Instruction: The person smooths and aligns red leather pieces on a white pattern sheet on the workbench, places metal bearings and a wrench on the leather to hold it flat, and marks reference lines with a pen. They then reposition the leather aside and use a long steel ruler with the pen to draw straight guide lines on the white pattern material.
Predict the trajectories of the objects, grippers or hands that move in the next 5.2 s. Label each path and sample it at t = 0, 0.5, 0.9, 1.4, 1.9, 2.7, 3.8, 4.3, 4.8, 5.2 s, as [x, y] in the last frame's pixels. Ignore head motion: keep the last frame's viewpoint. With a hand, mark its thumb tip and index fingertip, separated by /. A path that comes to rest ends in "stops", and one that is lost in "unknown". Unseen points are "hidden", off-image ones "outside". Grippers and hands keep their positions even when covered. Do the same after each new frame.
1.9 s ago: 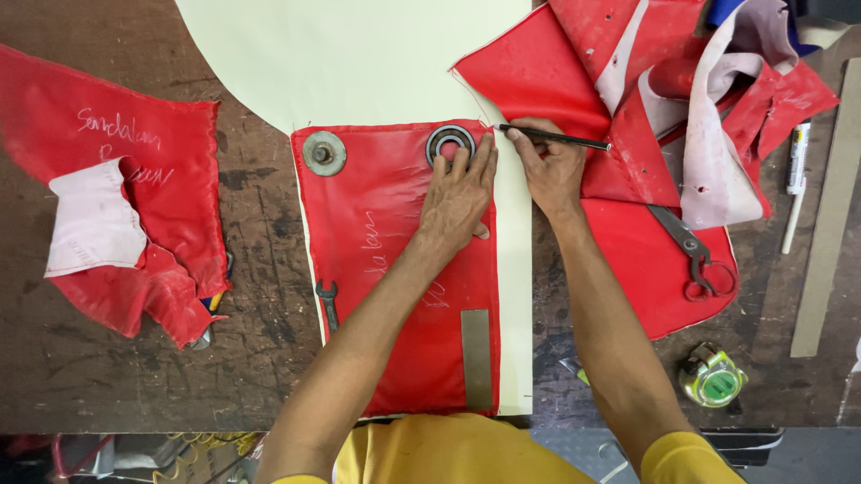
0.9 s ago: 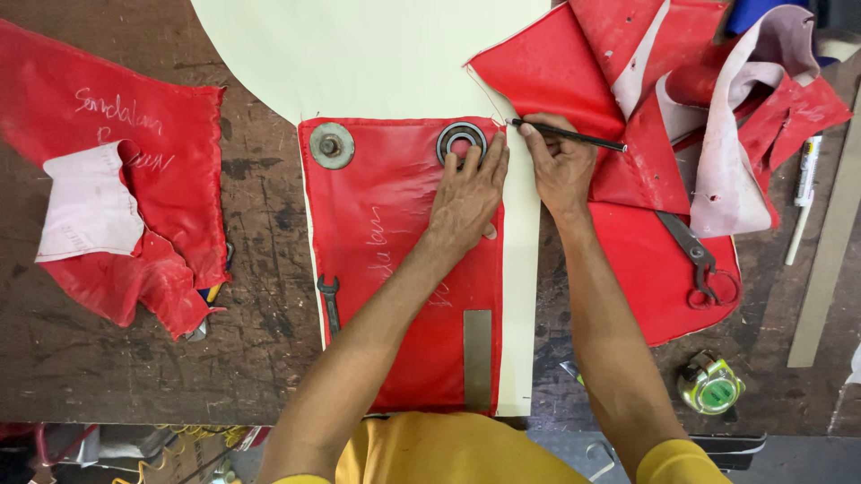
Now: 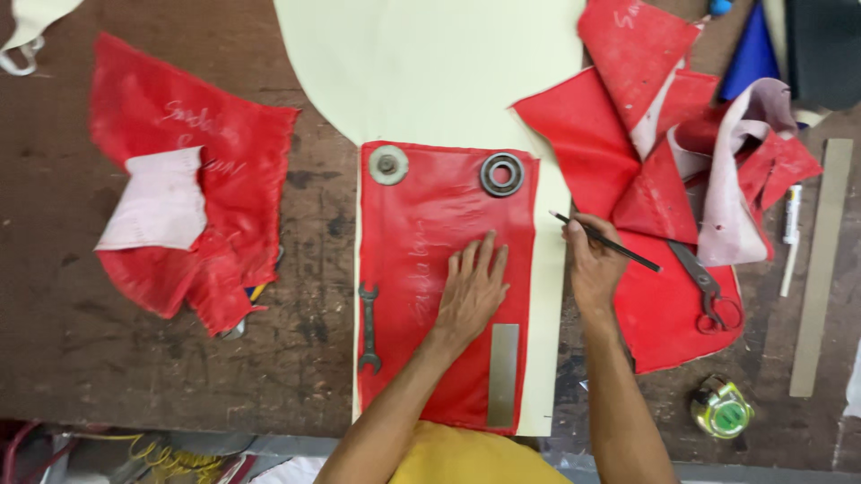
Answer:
black pen: [607, 242] [455, 218] [380, 155] [383, 148] [381, 147] [500, 148] [506, 167] [590, 333] [622, 344] [683, 340]
dark ball bearing: [500, 175] [500, 175] [500, 175] [500, 175] [500, 175] [500, 175] [509, 193] [578, 346] [620, 367] [683, 381]
silver metal disc weight: [389, 165] [389, 165] [389, 165] [389, 165] [389, 165] [389, 165] [307, 237] [321, 232] stops
short flat metal plate: [503, 375] [503, 375] [503, 375] [503, 375] [503, 375] [503, 375] [503, 375] [503, 375] [519, 351] [439, 336]
left hand: [504, 283]/[499, 241] [384, 224]/[365, 196] [369, 222]/[352, 190] [367, 216]/[352, 185] [367, 215]/[352, 185] [361, 211]/[348, 186] [297, 245]/[288, 227] [454, 404]/[437, 387] [526, 381]/[503, 372] [449, 376]/[445, 381]
right hand: [573, 224]/[577, 217] [427, 210]/[430, 204] [353, 146]/[359, 145] [361, 137]/[366, 138] [357, 136]/[361, 136] [464, 156]/[475, 146] [475, 214]/[511, 183] [556, 355]/[598, 332] [602, 372]/[633, 339] [660, 376]/[688, 338]

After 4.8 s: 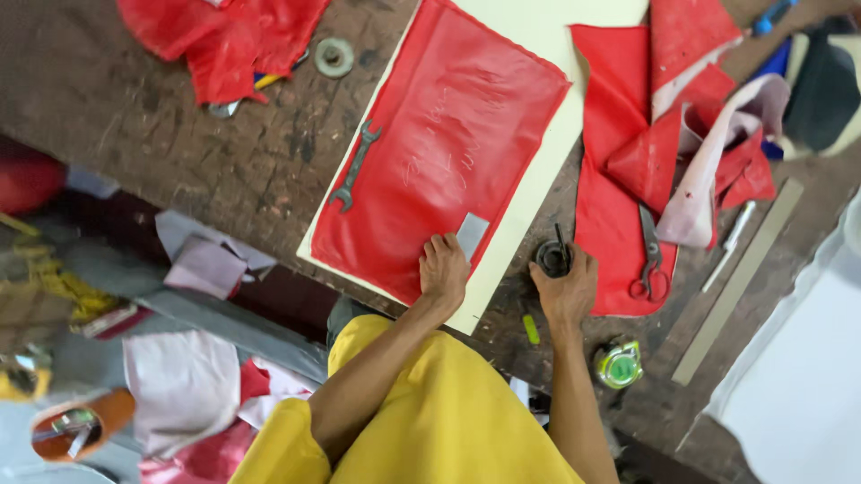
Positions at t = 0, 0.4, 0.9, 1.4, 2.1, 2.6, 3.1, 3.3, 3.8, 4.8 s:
black pen: [561, 246] [612, 256] [634, 254] [628, 254] [613, 251] [614, 251] [588, 237] [586, 233] [577, 224] [568, 234]
rectangular red leather piece: [436, 155] [436, 155] [436, 155] [436, 155] [446, 151] [419, 143] [301, 99] [300, 165] stops
dark ball bearing: [553, 258] [600, 272] [623, 265] [619, 269] [605, 273] stops
short flat metal plate: [467, 242] [409, 178] [286, 154] [286, 154] [286, 154] [286, 154] hidden hidden hidden hidden
left hand: [464, 261]/[447, 246] [407, 204]/[401, 208] [339, 154]/[326, 141] [315, 142]/[313, 137] [359, 168]/[348, 164] [337, 126]/[329, 125] [298, 82]/[284, 60] [469, 215]/[458, 195] [475, 234]/[455, 212] [457, 235]/[441, 214]
right hand: [534, 267]/[572, 244] [580, 284]/[616, 256] [605, 280]/[640, 252] [601, 279]/[637, 252] [597, 263]/[599, 252] [603, 236]/[572, 247] [547, 235]/[548, 230] [541, 231]/[543, 225] [535, 224]/[538, 220] [528, 230]/[531, 227]

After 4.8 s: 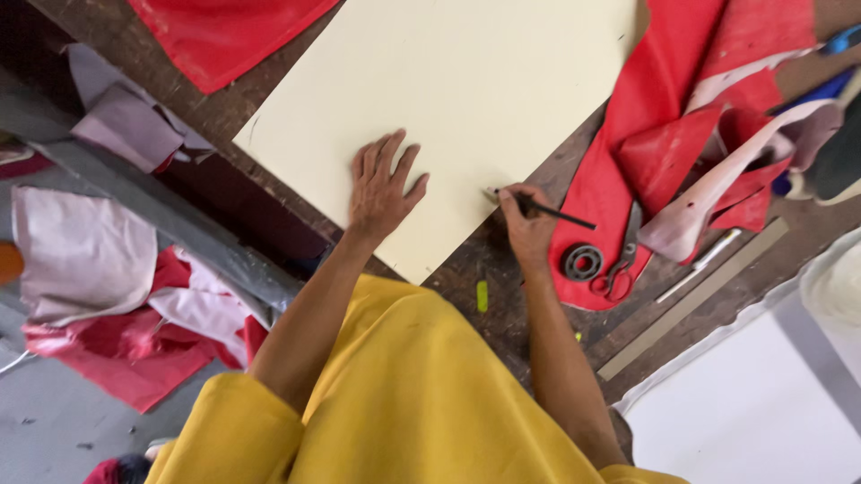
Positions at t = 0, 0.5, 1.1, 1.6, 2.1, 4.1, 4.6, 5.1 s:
left hand: [425, 176]/[414, 145] [422, 176]/[413, 145] [422, 175]/[417, 144] [421, 173]/[414, 140] [420, 173]/[415, 142] [390, 185]/[392, 157] [374, 197]/[380, 172] [362, 179]/[372, 161]

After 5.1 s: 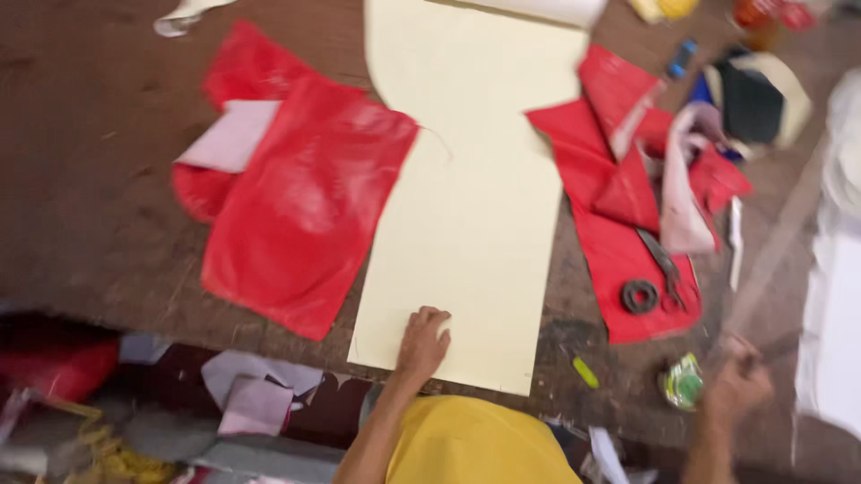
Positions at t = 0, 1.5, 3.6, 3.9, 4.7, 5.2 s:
black pen: hidden hidden hidden [134, 260] [381, 418] [370, 431]
long wide steel ruler: hidden outside outside [53, 74] [409, 313] [404, 297]
narrow tan straightedge strip: [770, 255] hidden hidden [667, 289] [667, 289] hidden
left hand: [447, 334]/[446, 317] [281, 270]/[290, 262] outside [137, 225]/[156, 226] [375, 252]/[386, 233] [414, 219]/[429, 169]
right hand: [743, 342]/[740, 337] [380, 175]/[397, 161] [45, 105]/[52, 76] [145, 232]/[162, 218] [403, 385]/[406, 404] [395, 397]/[396, 416]

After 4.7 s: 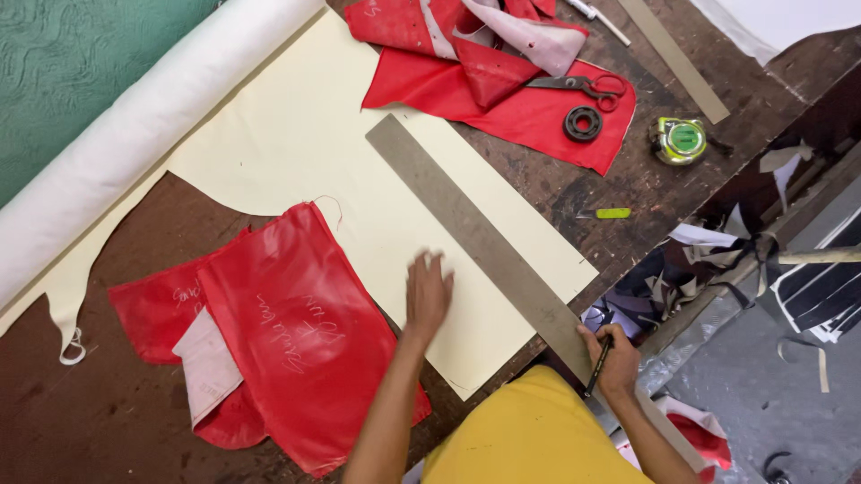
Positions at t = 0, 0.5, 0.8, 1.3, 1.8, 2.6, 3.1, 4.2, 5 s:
black pen: [597, 367] [607, 383] [612, 374] stops
left hand: [449, 274]/[439, 253] [442, 222]/[407, 179] [444, 223]/[408, 180] [442, 223]/[406, 180] [444, 223]/[407, 179] stops
right hand: [580, 329]/[598, 337] [588, 342]/[606, 352] [593, 332]/[610, 342] stops

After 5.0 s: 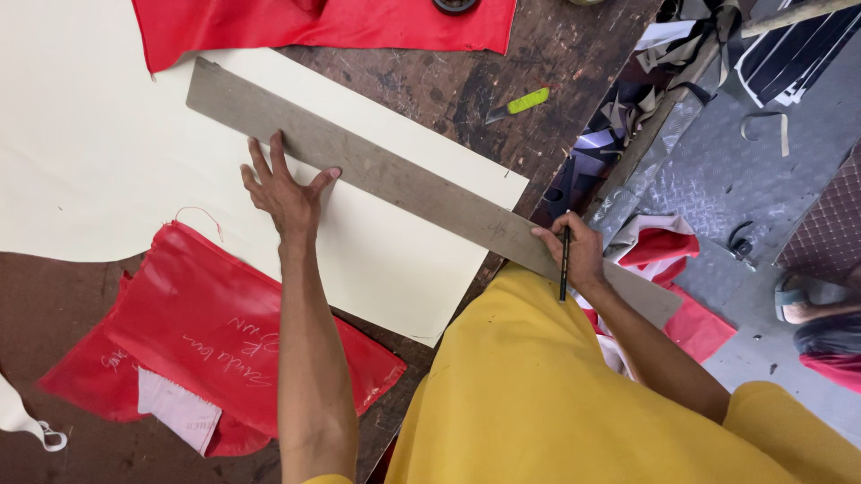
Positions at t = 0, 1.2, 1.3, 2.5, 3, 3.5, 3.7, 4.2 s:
black pen: [564, 262] [440, 135] [402, 109] [262, 20] [384, 86] [541, 181] [578, 205] [609, 242]
long wide steel ruler: [430, 196] [401, 173] [400, 172] [394, 167] [394, 165] [424, 182] [430, 183] [426, 176]
left hand: [345, 174]/[276, 135] [353, 163]/[281, 108] [352, 163]/[280, 105] [352, 159]/[282, 99] [353, 160]/[274, 95] [352, 166]/[276, 100] [350, 166]/[275, 101] [355, 150]/[281, 98]
right hand: [536, 230]/[556, 234] [394, 127]/[396, 114] [344, 103]/[351, 93] [205, 30]/[209, 24] [341, 95]/[346, 90] [506, 185]/[508, 181] [540, 206]/[543, 203] [583, 210]/[586, 208]

